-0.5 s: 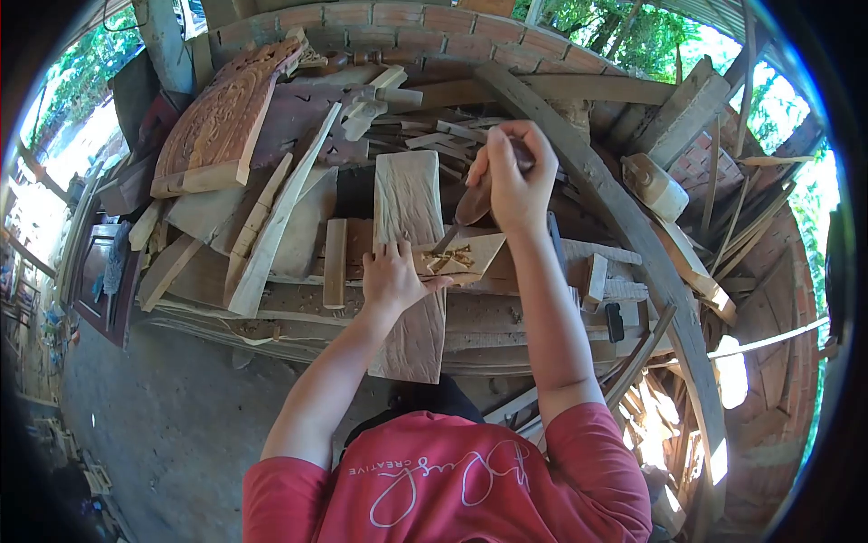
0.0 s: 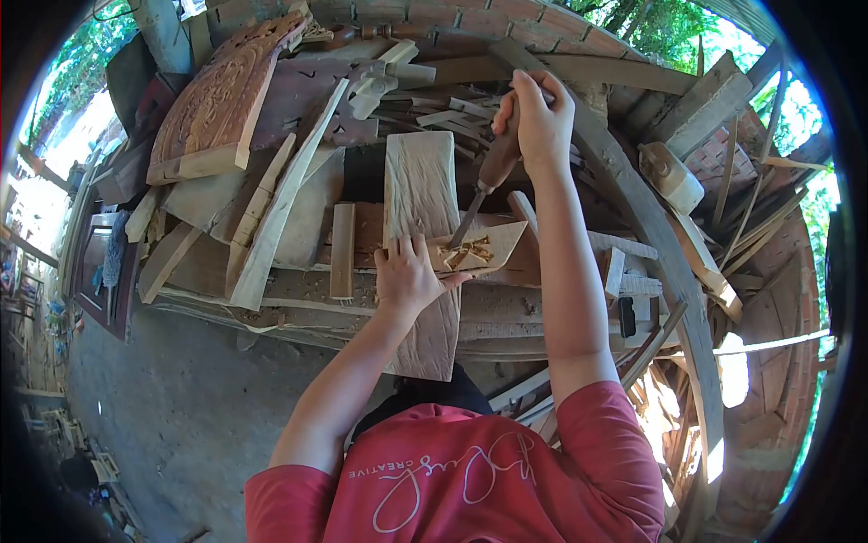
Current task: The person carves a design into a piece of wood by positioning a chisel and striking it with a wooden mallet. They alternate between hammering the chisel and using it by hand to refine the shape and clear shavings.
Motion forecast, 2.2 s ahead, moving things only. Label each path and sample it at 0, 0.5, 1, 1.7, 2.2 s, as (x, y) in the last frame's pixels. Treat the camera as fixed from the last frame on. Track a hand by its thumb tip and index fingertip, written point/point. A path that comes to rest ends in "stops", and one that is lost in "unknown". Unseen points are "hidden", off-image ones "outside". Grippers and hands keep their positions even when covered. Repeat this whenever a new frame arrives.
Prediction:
wooden-handled chisel: (496, 166) (488, 156) (501, 181) (506, 198) (494, 207)
right hand: (517, 73)/(512, 86) (498, 67)/(499, 77) (537, 98)/(513, 119) (521, 125)/(519, 145) (483, 148)/(500, 156)

